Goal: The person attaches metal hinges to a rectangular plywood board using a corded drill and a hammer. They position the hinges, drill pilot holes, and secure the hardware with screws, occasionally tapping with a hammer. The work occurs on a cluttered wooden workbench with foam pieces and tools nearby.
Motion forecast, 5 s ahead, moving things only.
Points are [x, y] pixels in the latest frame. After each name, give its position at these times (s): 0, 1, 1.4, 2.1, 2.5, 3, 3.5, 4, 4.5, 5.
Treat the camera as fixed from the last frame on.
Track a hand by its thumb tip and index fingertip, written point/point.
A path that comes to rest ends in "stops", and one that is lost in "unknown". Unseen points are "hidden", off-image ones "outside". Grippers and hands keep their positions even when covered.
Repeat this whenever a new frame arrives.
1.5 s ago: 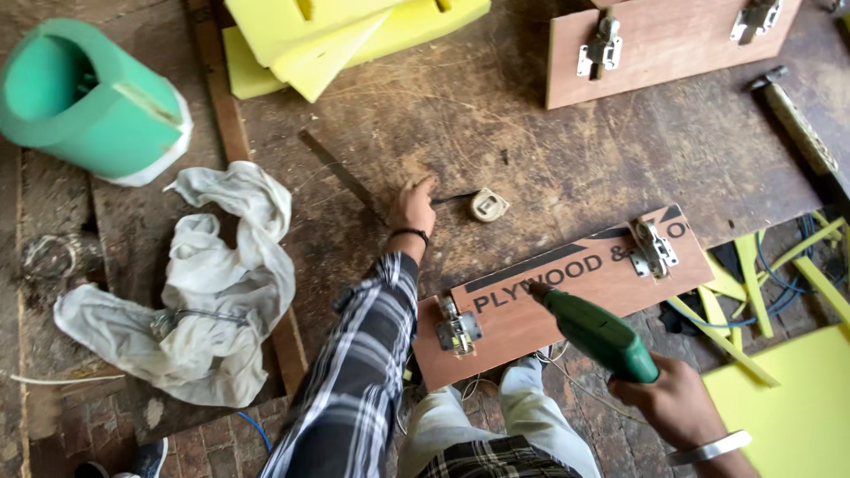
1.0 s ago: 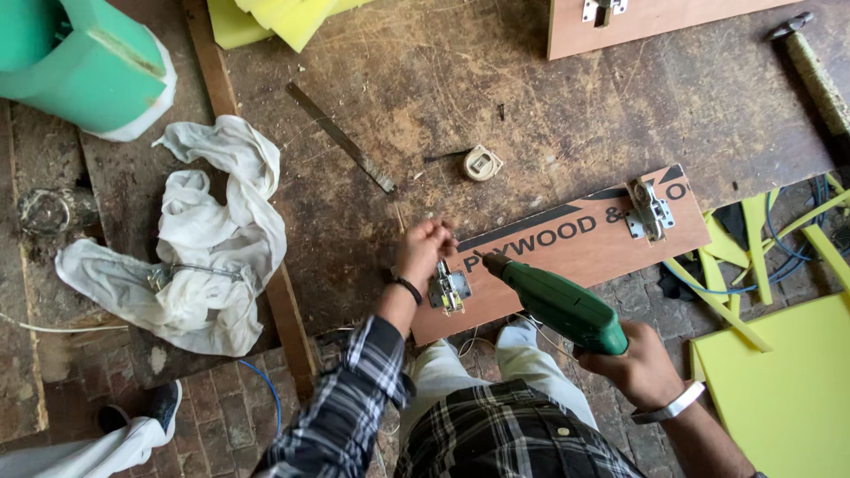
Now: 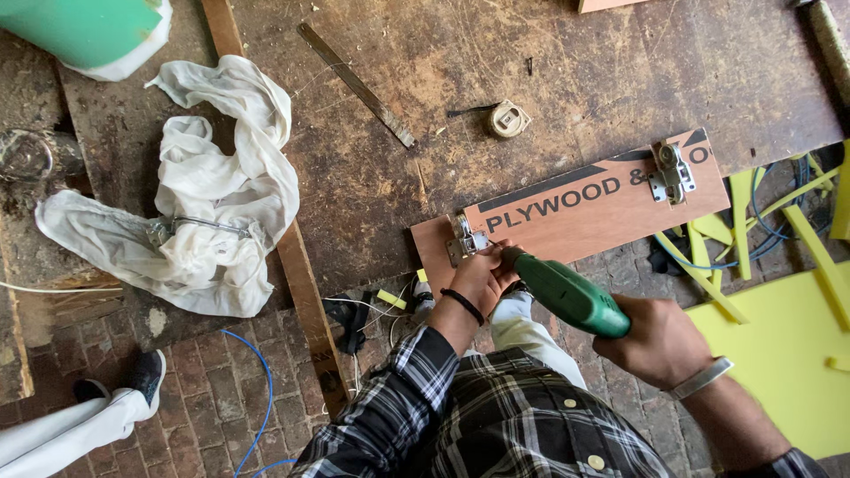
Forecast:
green corded drill: [571, 295] [540, 244] [537, 238] [612, 247] [615, 249] [561, 262] [521, 299] [514, 302] [498, 267] [507, 256]
small dark screw: [529, 65] [529, 65] [529, 65] [510, 83] [500, 94] [460, 218] [457, 246] [457, 246] hidden hidden
left hand: [496, 249]/[508, 245] [443, 239]/[452, 248] [435, 225]/[442, 242] [521, 69]/[531, 61] [494, 100]/[499, 98] [448, 210]/[458, 216] [458, 248]/[467, 252] [459, 251]/[468, 255] [434, 275]/[436, 285] [464, 299]/[460, 293]
right hand: [596, 340]/[606, 327] [586, 270]/[594, 262] [580, 257]/[585, 247] [625, 293]/[633, 294] [630, 302]/[630, 296] [589, 318]/[585, 305] [536, 346]/[551, 328] [529, 348]/[539, 327] [522, 301]/[540, 292] [541, 288]/[550, 279]

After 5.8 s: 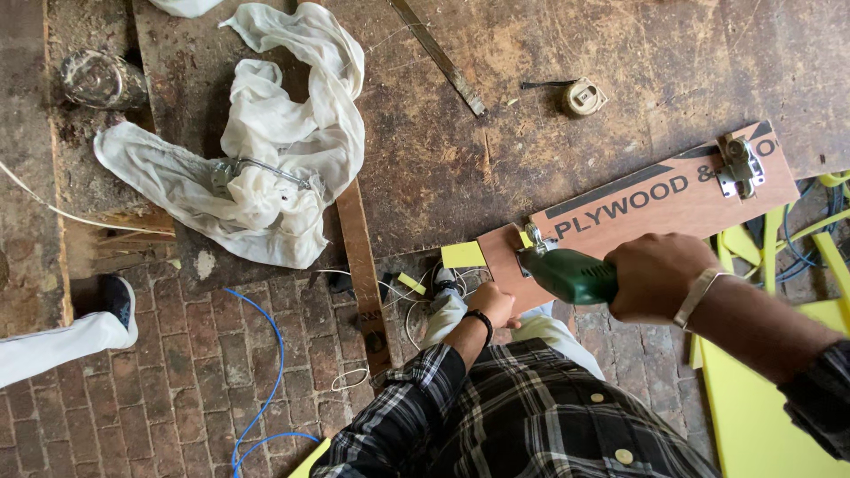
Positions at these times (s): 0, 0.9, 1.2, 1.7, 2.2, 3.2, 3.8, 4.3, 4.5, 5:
printed plywood board with metal latches: [637, 212] [637, 216] [637, 216] [635, 212] [637, 213] [689, 107] [677, 96] [711, 82] [713, 78] [696, 80]
green corded drill: [574, 276] [636, 270] [634, 266] [622, 250] [617, 247] outside outside stops
hammer with worn handle: outside outside outside outside outside outside outside [731, 173] [691, 201] [675, 196]
small silver nut: hidden hidden hidden hidden hidden [518, 211] [508, 206] [542, 189] [560, 177] [573, 163]
small silver nut: hidden hidden hidden hidden hidden [772, 145] [749, 110] [824, 82] outside outside
left hand: [512, 297]/[500, 297] [505, 294]/[507, 296] [505, 293]/[504, 296] [505, 292]/[505, 298] [501, 275]/[503, 300] [464, 156]/[489, 168] [449, 164]/[486, 180] [500, 154]/[493, 123] [514, 145]/[500, 126] [519, 140]/[502, 118]
right hand: [629, 298]/[626, 289] [663, 317]/[682, 308] [663, 312]/[679, 306] [661, 282]/[669, 276] [659, 283]/[657, 268] [835, 146]/outside outside [720, 208]/[705, 216] [685, 228]/[674, 243] [661, 222]/[650, 223]

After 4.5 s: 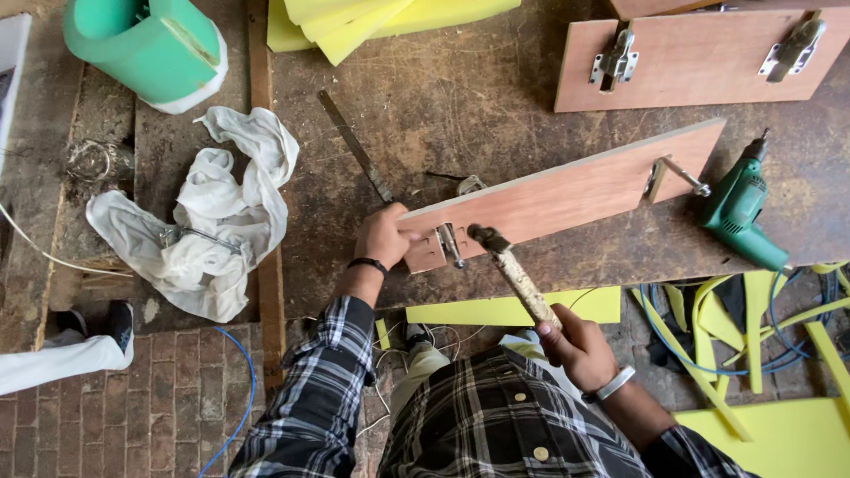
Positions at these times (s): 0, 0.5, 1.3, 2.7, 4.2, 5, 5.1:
printed plywood board with metal latches: [560, 197] [554, 195] [550, 195] [550, 187] [501, 234] [320, 102] [328, 107]
hammer with worn handle: [534, 303] [517, 297] [507, 303] [477, 296] [578, 332] [581, 209] [585, 208]
small silver nut: [460, 263] [472, 251] [461, 241] hidden hidden [335, 253] [344, 254]
small silver nut: [703, 190] [712, 170] [705, 159] [716, 155] [623, 273] [384, 55] [391, 59]
left hand: [417, 233]/[408, 216] [425, 228]/[412, 209] [418, 225]/[406, 202] [412, 217]/[414, 201] [461, 247]/[445, 228] [304, 183]/[299, 174] [317, 187]/[312, 173]
right hand: [542, 324]/[544, 336] [519, 317]/[523, 315] [512, 324]/[524, 346] [488, 323]/[488, 323] [576, 361]/[586, 362] [585, 228]/[593, 203] [541, 243]/[544, 233]

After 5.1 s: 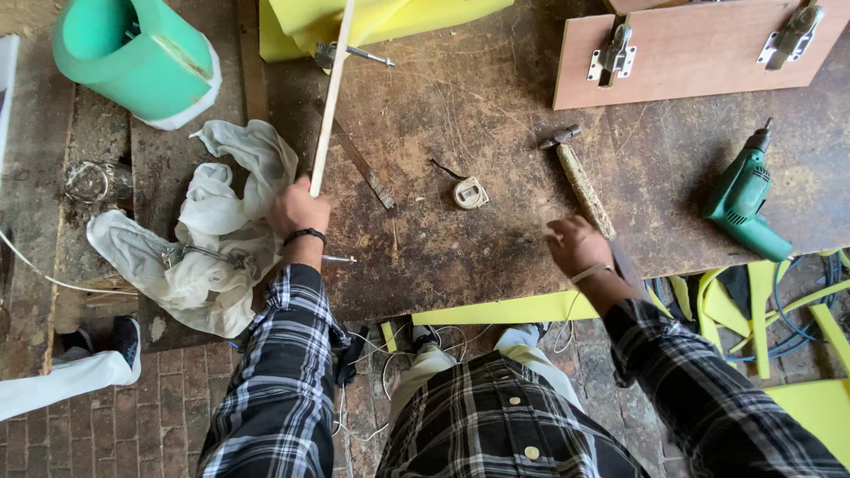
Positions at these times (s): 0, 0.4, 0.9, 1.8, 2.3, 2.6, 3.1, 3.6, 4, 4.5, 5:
printed plywood board with metal latches: [329, 113] [343, 129] [337, 143] [313, 156] stops
white cloth: [206, 232] [206, 232] [206, 232] [206, 232] [206, 232] [208, 219] [240, 253] [268, 35] [380, 242] [446, 315] [410, 411]
metal toggle latch with threaded rod: [189, 251] [189, 251] [189, 251] [189, 251] [189, 251] [200, 239] [148, 237] [170, 205] [159, 225] stops
small silver nut: [352, 259] [365, 260] [362, 258] [343, 253] [331, 251] stops
small silver nut: [389, 61] [401, 79] [396, 77] [375, 71] stops
left hand: [322, 194]/[315, 179] [354, 208]/[334, 182] [351, 244]/[333, 214] [391, 258]/[392, 242] [255, 273]/[245, 265] [184, 240]/[187, 225] [157, 248]/[146, 225] [175, 214]/[162, 205] [363, 272]/[365, 216] [446, 360]/[409, 293] [394, 417]/[387, 401]
right hand: [548, 239]/[550, 228] [510, 258]/[513, 252] [483, 274]/[492, 266] [492, 294]/[497, 294] [386, 257]/[386, 252] [281, 239]/[259, 211] [288, 216]/[293, 206] [385, 100]/[385, 57] [396, 254]/[394, 238] [465, 313]/[443, 302] [405, 426]/[391, 406]

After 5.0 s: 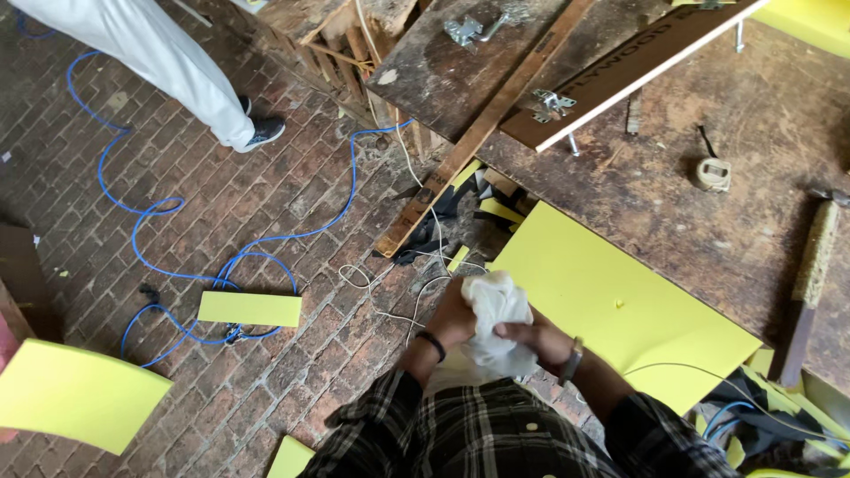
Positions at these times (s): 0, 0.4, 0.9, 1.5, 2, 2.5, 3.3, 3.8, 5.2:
printed plywood board with metal latches: [635, 64] [635, 64] [635, 64] [635, 64] [635, 64] [636, 85] [588, 130] [612, 168] [607, 190]
white cloth: [494, 325] [495, 207] hidden hidden hidden hidden hidden hidden hidden
metal toggle latch with threaded rod: [475, 28] [475, 28] [475, 28] [475, 28] [475, 28] [471, 41] [464, 44] stops
long wooden strip: [511, 93] [511, 93] [511, 93] [511, 93] [550, 49] [529, 41] stops
small silver nut: [576, 151] [576, 151] [576, 151] [576, 151] [576, 151] hidden hidden hidden [509, 152]
small silver nut: [740, 48] [740, 48] [740, 48] [740, 48] [740, 48] hidden hidden [729, 240] [753, 256]
left hand: [495, 313]/[494, 300] [389, 343]/[384, 326] [385, 229]/[389, 225] [447, 219]/[451, 214] [423, 230]/[417, 202] [457, 106]/[458, 69] [471, 113]/[467, 87] [440, 186]/[478, 171] [499, 129]/[503, 119]
right hand: [502, 326]/[492, 306] [512, 239]/[527, 233] [540, 292]/[547, 290] [515, 289]/[520, 284] [523, 273]/[524, 271] [572, 159]/[584, 175] [564, 182]/[557, 197] [556, 185]/[550, 192] [698, 277]/[762, 288]

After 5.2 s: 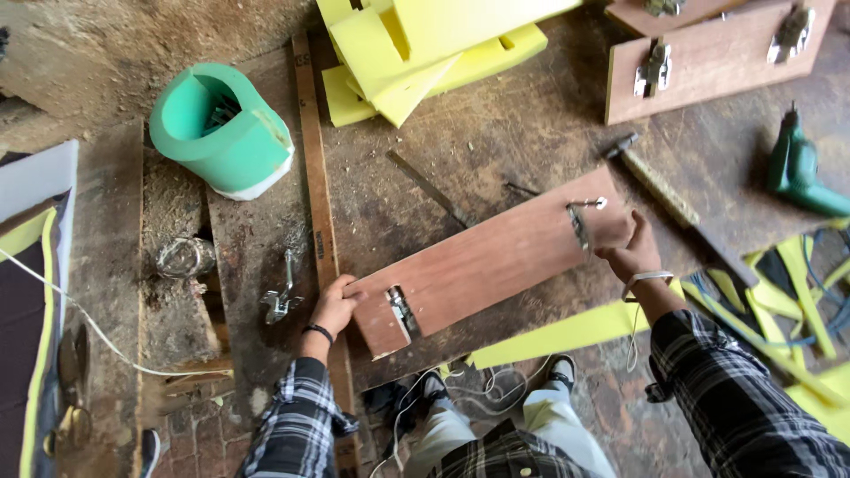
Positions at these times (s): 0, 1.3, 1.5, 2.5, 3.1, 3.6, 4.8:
printed plywood board with metal latches: [489, 263] [533, 262] [531, 263] [550, 250] [505, 282] [487, 290] [477, 290]
small silver nut: [398, 311] [403, 256] [405, 253] [393, 228] [393, 221] stops
small silver nut: [602, 203] [609, 201] [611, 203] [599, 185] [608, 220] [583, 216] [575, 208]
left hand: [366, 295]/[358, 283] [390, 283]/[375, 266] [396, 232]/[378, 227] [388, 233]/[393, 229] [560, 235]/[557, 220] [567, 222]/[554, 212] [567, 221]/[539, 195]
right hand: [594, 246]/[627, 214] [410, 269]/[412, 267] [415, 268]/[416, 262] [412, 248]/[413, 259] [617, 267]/[621, 258] [577, 232]/[573, 235] [568, 229]/[564, 230]

